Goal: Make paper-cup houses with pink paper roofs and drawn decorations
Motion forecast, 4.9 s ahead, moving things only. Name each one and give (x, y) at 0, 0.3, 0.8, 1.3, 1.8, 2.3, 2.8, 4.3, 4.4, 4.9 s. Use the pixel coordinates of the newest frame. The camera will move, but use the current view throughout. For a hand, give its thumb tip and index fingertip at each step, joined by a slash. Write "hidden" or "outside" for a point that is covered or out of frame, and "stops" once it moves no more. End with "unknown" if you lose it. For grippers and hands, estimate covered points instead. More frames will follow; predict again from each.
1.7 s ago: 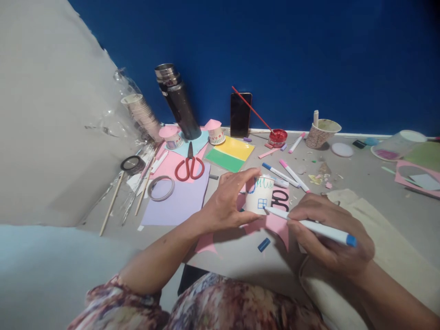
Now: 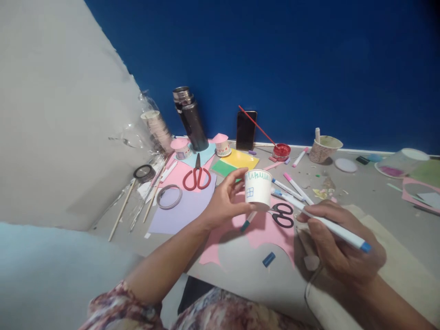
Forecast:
white paper cup with house drawing: (258, 188) (258, 190) (268, 207) (294, 192) (279, 199) (271, 204) (260, 194) (260, 207) (243, 190) (230, 209)
white marker with blue end: (322, 221) (318, 202) (293, 197) (297, 195) (301, 193) (297, 196) (319, 191) (295, 200) (306, 195) (314, 203)
left hand: (256, 207)/(249, 171) (255, 206)/(252, 174) (273, 237)/(262, 177) (272, 240)/(256, 174) (270, 241)/(258, 173) (269, 231)/(263, 181) (244, 198)/(257, 182) (256, 224)/(263, 186) (240, 207)/(247, 179) (258, 252)/(256, 246)
right hand: (308, 221)/(305, 212) (303, 208)/(302, 191) (271, 229)/(281, 189) (314, 201)/(294, 180) (295, 220)/(292, 184) (276, 226)/(286, 188) (304, 198)/(307, 182) (272, 237)/(281, 191) (283, 218)/(289, 187) (303, 202)/(294, 195)

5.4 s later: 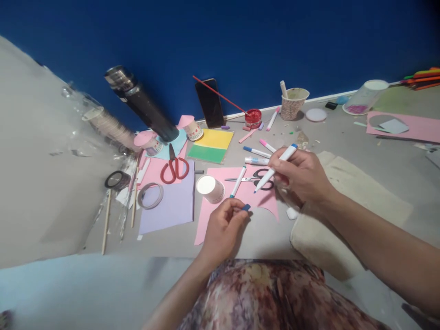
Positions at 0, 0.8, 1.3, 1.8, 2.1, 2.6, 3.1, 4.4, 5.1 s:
white paper cup with house drawing: (210, 189) (210, 189) (210, 189) (210, 189) (210, 189) (210, 189) (210, 189) (219, 173) (246, 170)
white marker with blue end: (276, 167) (268, 192) (260, 187) (236, 148) (213, 148) stops
blue marker cap: (245, 208) (244, 201) (244, 201) (221, 152) (202, 147) stops
left hand: (248, 210)/(246, 209) (240, 197)/(243, 202) (239, 198)/(240, 208) (226, 218)/(226, 226) (251, 237)/(251, 238) unknown
right hand: (266, 160)/(274, 169) (266, 193)/(264, 201) (257, 190)/(258, 197) (245, 143)/(244, 153) (234, 155)/(232, 155) (266, 158)/(265, 166) (268, 157)/(267, 164) (260, 169)/(257, 156) (254, 181)/(250, 153)

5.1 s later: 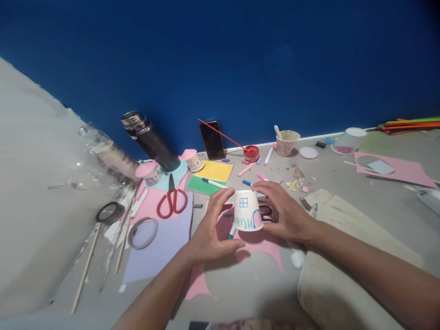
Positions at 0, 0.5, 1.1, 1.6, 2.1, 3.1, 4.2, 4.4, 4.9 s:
white paper cup with house drawing: (247, 211) (249, 211) (248, 217) (245, 217) (241, 205) (232, 199) (231, 198) (226, 196) (222, 194)
long red paintbrush: (223, 135) (223, 135) (223, 135) (223, 135) (223, 135) (273, 125) (276, 126) (286, 120) (294, 122)
left hand: (243, 242)/(234, 190) (245, 241)/(235, 190) (248, 246)/(243, 198) (243, 246)/(237, 193) (235, 227)/(230, 193) (230, 214)/(221, 187) (229, 213)/(219, 186) (226, 212)/(213, 186) (225, 207)/(210, 185)
right hand: (256, 221)/(251, 193) (261, 224)/(250, 194) (254, 233)/(249, 192) (253, 236)/(246, 197) (262, 156)/(263, 165) (260, 132)/(259, 144) (261, 132)/(262, 144) (264, 130)/(264, 142) (277, 122)/(281, 132)

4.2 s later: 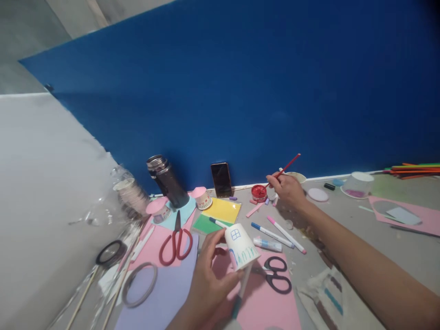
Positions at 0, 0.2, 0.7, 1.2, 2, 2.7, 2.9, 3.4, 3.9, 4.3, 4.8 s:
white paper cup with house drawing: (241, 247) (236, 244) (232, 241) (244, 258) (248, 268) (248, 268) (248, 269) (248, 268) (249, 269) stops
long red paintbrush: (282, 171) (291, 167) (298, 174) (318, 243) (309, 256) (311, 262) (312, 261) (314, 259) (316, 259) (315, 260) (313, 262)
left hand: (238, 266)/(228, 231) (236, 264)/(222, 230) (235, 258)/(219, 229) (246, 284)/(235, 242) (257, 300)/(241, 246) (256, 299)/(242, 247) (256, 298)/(242, 246) (254, 297)/(241, 246) (257, 303)/(241, 247) stops
right hand: (269, 175)/(271, 185) (271, 173)/(272, 184) (282, 170)/(288, 178) (308, 233)/(308, 235) (305, 248)/(309, 253) (302, 254)/(306, 257) (304, 255)/(307, 257) (306, 252)/(311, 254) (306, 252)/(309, 254) (304, 253)/(307, 257) (304, 254)/(307, 259)

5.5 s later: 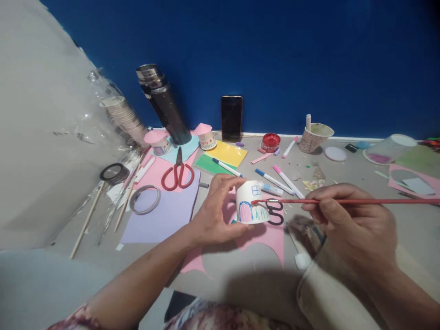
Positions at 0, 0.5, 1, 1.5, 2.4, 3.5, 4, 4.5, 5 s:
left hand: (254, 227)/(249, 184) (248, 223)/(249, 181) (249, 224)/(249, 182) (252, 227)/(250, 184) (249, 224)/(249, 184) (239, 220)/(245, 179) (240, 222)/(247, 181) stops
right hand: (316, 197)/(316, 201) (325, 194)/(325, 197) (327, 194)/(328, 198) (322, 196)/(323, 199) (320, 198)/(320, 202) (333, 195)/(329, 199) (327, 196)/(325, 199) (326, 197)/(326, 200) (330, 195)/(329, 200)

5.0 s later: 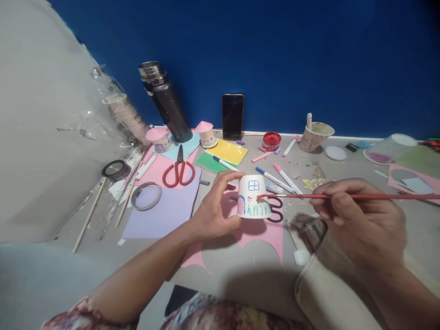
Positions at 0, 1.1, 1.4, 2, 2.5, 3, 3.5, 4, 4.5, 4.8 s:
long red paintbrush: (349, 196) (348, 198) (350, 197) (352, 198) (353, 197) (355, 196) stops

